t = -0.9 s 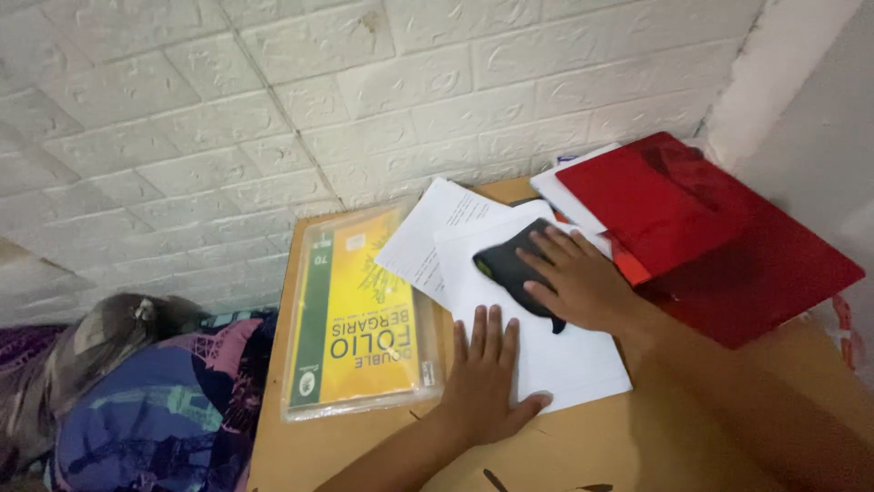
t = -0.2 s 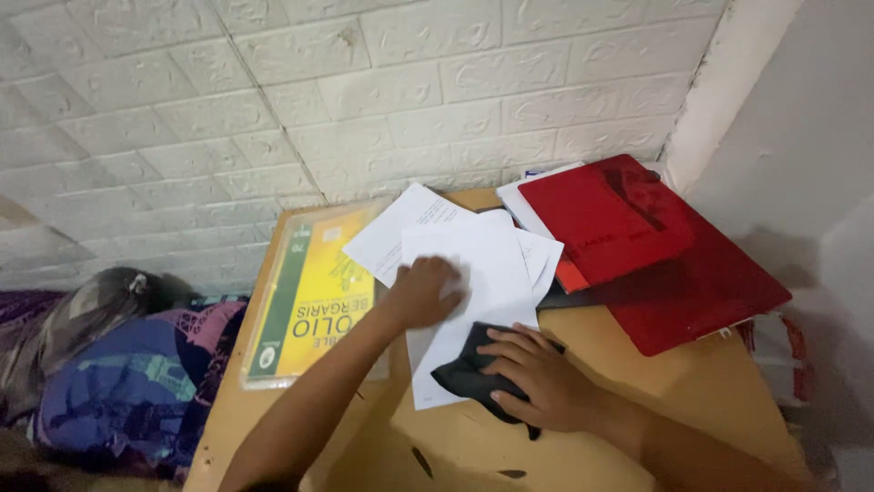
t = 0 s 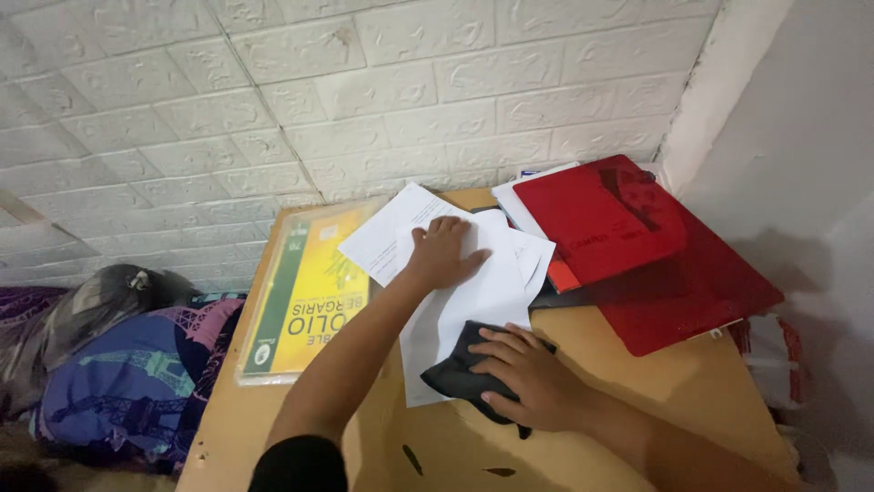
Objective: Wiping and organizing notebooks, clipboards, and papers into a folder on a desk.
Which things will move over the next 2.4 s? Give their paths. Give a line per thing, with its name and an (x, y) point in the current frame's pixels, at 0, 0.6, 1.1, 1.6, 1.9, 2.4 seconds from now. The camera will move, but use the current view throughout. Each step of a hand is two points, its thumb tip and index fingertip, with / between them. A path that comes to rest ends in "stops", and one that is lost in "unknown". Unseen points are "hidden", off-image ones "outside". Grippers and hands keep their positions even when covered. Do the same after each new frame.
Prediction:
black cloth mitt with yellow lining: (483, 373) (480, 372) (569, 240) (474, 265) (495, 285) (515, 295)
blank white paper sheet: (464, 303) (464, 305) (479, 314) (440, 345) (426, 306) (436, 313)
left hand: (486, 255)/(466, 227) (477, 223)/(470, 215) (459, 229)/(464, 214) (449, 255)/(460, 239) (406, 180)/(407, 174) (362, 165)/(370, 173)
right hand: (487, 397)/(478, 370) (485, 403)/(477, 376) (573, 271)/(579, 236) (469, 263)/(485, 210) (486, 279)/(483, 261) (503, 287)/(499, 272)

